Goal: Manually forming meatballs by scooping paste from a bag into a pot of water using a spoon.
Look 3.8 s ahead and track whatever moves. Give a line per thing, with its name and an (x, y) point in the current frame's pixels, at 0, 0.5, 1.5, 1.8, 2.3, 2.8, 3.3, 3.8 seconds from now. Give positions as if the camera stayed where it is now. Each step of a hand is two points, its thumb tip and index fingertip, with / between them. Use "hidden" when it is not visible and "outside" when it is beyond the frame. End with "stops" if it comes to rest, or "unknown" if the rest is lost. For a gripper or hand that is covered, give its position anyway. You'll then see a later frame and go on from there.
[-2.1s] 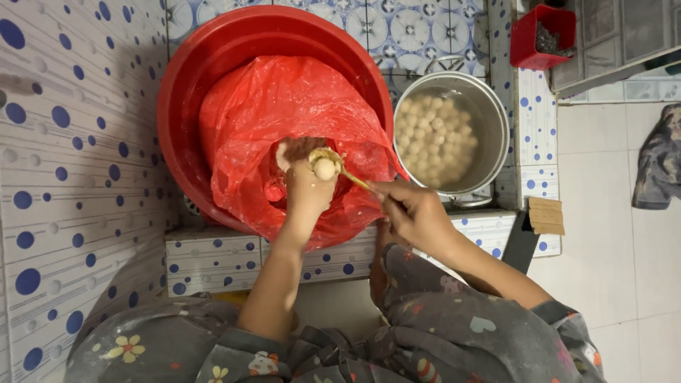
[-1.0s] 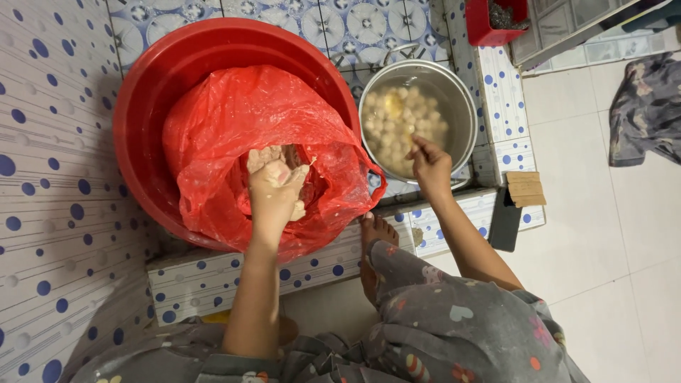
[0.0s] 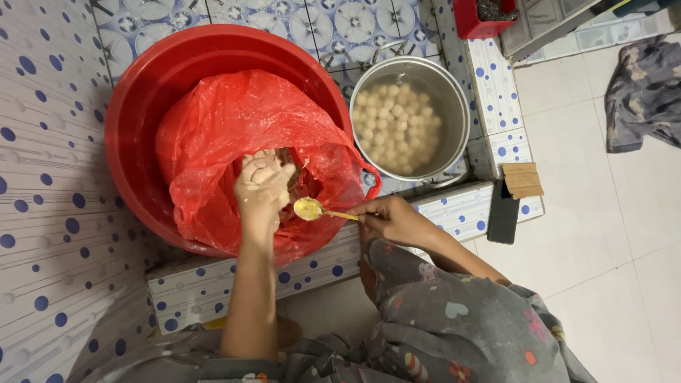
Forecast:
gold spoon: (330, 213) (332, 206) (331, 206) (336, 194) (320, 163) (302, 186) (394, 145) (395, 145)
beige meatball: hidden hidden (272, 179) (270, 177) (277, 180) (281, 182) (378, 132) hidden
left hand: (284, 168)/(269, 169) (289, 171)/(288, 176) (299, 175)/(291, 171) (289, 170)/(282, 173) (306, 175)/(292, 167) (298, 182)/(292, 181) (292, 174)/(290, 179) (291, 175)/(287, 188)
right hand: (362, 221)/(350, 218) (363, 216)/(352, 213) (362, 216)/(350, 211) (365, 208)/(353, 201) (362, 189)/(346, 177) (343, 203)/(323, 194) (411, 166)/(404, 158) (415, 166)/(406, 156)

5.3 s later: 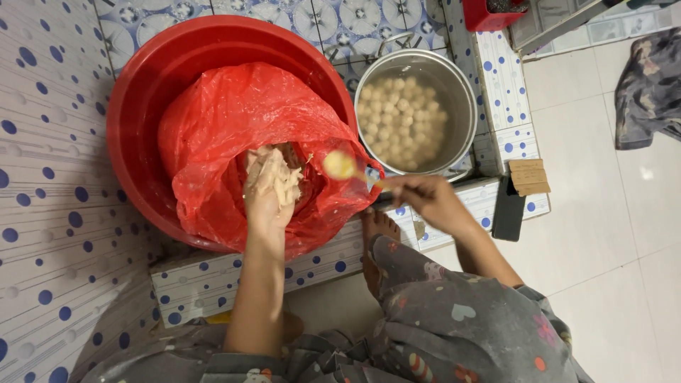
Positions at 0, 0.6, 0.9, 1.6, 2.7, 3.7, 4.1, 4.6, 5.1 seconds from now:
gold spoon: (362, 176) (396, 145) (401, 133) (394, 150) (314, 174) (406, 149) (350, 198) (330, 197) (351, 179)
left hand: (274, 151)/(273, 158) (276, 158)/(295, 167) (307, 168)/(299, 167) (315, 171)/(304, 158) (314, 175)/(304, 185) (304, 175)/(296, 180) (321, 179)/(308, 165) (304, 168)/(303, 165) (293, 166)/(278, 162)
right hand: (396, 192)/(384, 185) (417, 158)/(408, 151) (422, 157)/(412, 147) (417, 168)/(407, 159) (363, 194)/(343, 184) (423, 167)/(416, 159) (383, 204)/(370, 198) (361, 205)/(352, 202) (381, 197)/(370, 187)

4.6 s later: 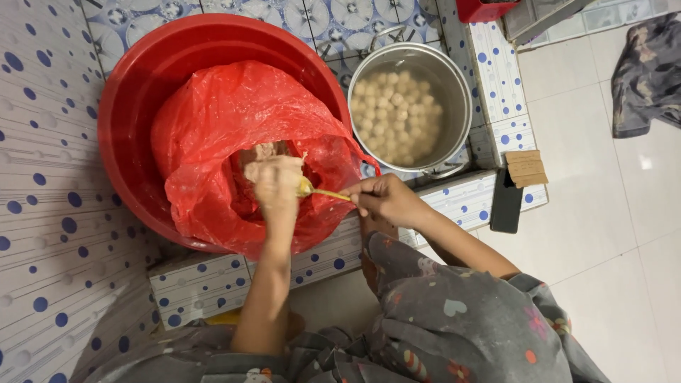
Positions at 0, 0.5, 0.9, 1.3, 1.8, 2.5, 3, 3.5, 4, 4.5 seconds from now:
gold spoon: (323, 193) (344, 173) (343, 166) (343, 168) (341, 168) (341, 152) (294, 173) (333, 181) (422, 144) (474, 133)
beige meatball: hidden hidden hidden (251, 177) (261, 173) (258, 177) (263, 180) (311, 172) hidden hidden
left hand: (297, 164)/(295, 162) (285, 162)/(270, 158) (259, 166)/(253, 164) (286, 168)/(273, 174) (292, 168)/(284, 162) (288, 166)/(283, 169) (297, 170)/(283, 182) (291, 182)/(289, 180) (290, 178)/(284, 182) (287, 164)/(282, 153)
right hand: (355, 199)/(346, 197) (374, 191)/(363, 181) (374, 185)/(364, 176) (372, 186)/(363, 176) (371, 187)/(361, 178) (372, 176)/(361, 166) (344, 190)/(324, 181) (367, 191)/(355, 184) (445, 160)/(435, 151) (483, 156)/(474, 152)

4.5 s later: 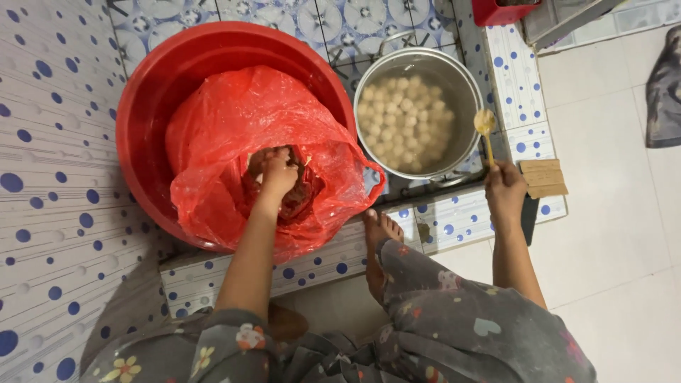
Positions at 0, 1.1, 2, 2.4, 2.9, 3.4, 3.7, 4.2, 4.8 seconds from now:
gold spoon: (487, 141) (560, 193) (590, 198) (606, 161) (584, 187) (583, 189) (542, 189) (541, 179) (414, 176)
black smartphone: (528, 217) (533, 201) (528, 211) (525, 213) (526, 207) (519, 208) (520, 202) stops
brown cardboard piece: (544, 178) (544, 178) (544, 178) (538, 163) (540, 158) stops
handful of beige paste: (273, 166) (292, 189) (272, 173) (265, 178) (255, 177) (263, 178) (268, 182) (266, 178) (280, 174)
left hand: (297, 166)/(292, 155) (316, 183)/(305, 176) (284, 179)/(275, 167) (279, 181)/(266, 173) (246, 160)/(248, 163) (259, 163)/(262, 168) (267, 160)/(263, 174) (258, 160)/(263, 159) (243, 158)/(270, 155)
right hand: (497, 165)/(487, 161) (552, 207)/(547, 207) (572, 212)/(559, 210) (586, 178)/(576, 173) (570, 205)/(559, 204) (565, 208)/(555, 208) (538, 211)/(534, 210) (531, 200)/(523, 195) (423, 200)/(420, 199)

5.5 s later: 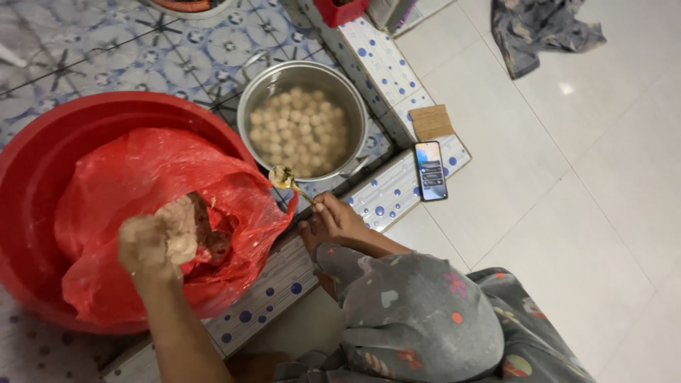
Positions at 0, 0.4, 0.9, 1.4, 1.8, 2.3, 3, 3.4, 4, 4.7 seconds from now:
gold spoon: (299, 189) (236, 183) (204, 203) (198, 210) (148, 231) (158, 243) (304, 140) (306, 137) (215, 239) (235, 238)
handful of beige paste: (170, 240) (153, 240) (144, 249) (152, 252) (159, 251) (179, 247) (177, 235) (172, 236) (161, 239) (149, 241)
beige meatball: hidden hidden hidden (131, 236) (138, 236) (159, 229) (285, 132) hidden hidden hidden
left hand: (155, 237)/(155, 228) (159, 217)/(142, 214) (154, 223)/(147, 226) (161, 226)/(149, 239) (178, 228)/(152, 220) (181, 229)/(173, 226) (187, 219)/(175, 221) (183, 221)/(169, 228) (163, 215)/(147, 209) (152, 213)/(137, 217)
right hand: (318, 208)/(313, 208) (273, 194)/(271, 197) (250, 211)/(241, 220) (242, 218)/(231, 223) (206, 230)/(185, 231) (210, 246)/(192, 245) (325, 152)/(323, 150) (325, 149)/(321, 145) (246, 235)/(241, 235) (265, 238)/(260, 236)

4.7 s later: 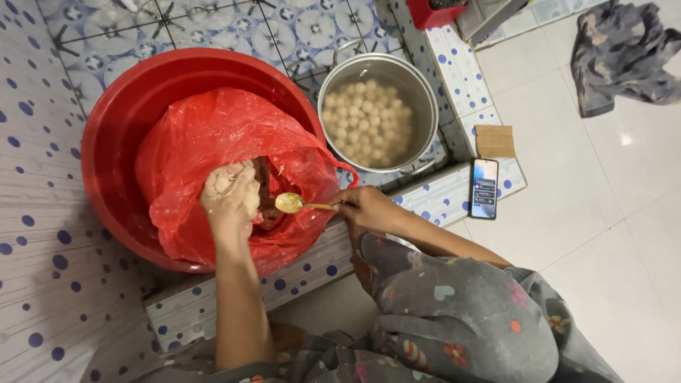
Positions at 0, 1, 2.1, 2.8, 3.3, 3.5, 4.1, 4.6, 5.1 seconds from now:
gold spoon: (310, 205) (315, 200) (314, 196) (311, 180) (255, 179) (261, 190) (376, 134) (396, 130) (335, 153)
handful of beige paste: (238, 189) (250, 196) (251, 192) (242, 200) (247, 211) (254, 209) (252, 185) (249, 183) (243, 198)
beige meatball: hidden hidden hidden (232, 187) (231, 190) (241, 186) (357, 122) hidden hidden
left hand: (247, 165)/(233, 166) (259, 179)/(241, 177) (265, 170)/(251, 158) (256, 174)/(246, 172) (261, 181)/(249, 192) (262, 179)/(254, 183) (268, 184)/(250, 171) (267, 178)/(252, 175) (242, 159)/(221, 182)
right hand: (336, 211)/(331, 209) (341, 208)/(336, 207) (341, 206)/(336, 204) (341, 193)/(334, 188) (304, 192)/(287, 186) (301, 203)/(287, 197) (393, 151)/(390, 148) (413, 143)/(407, 138) (371, 169)/(357, 162)

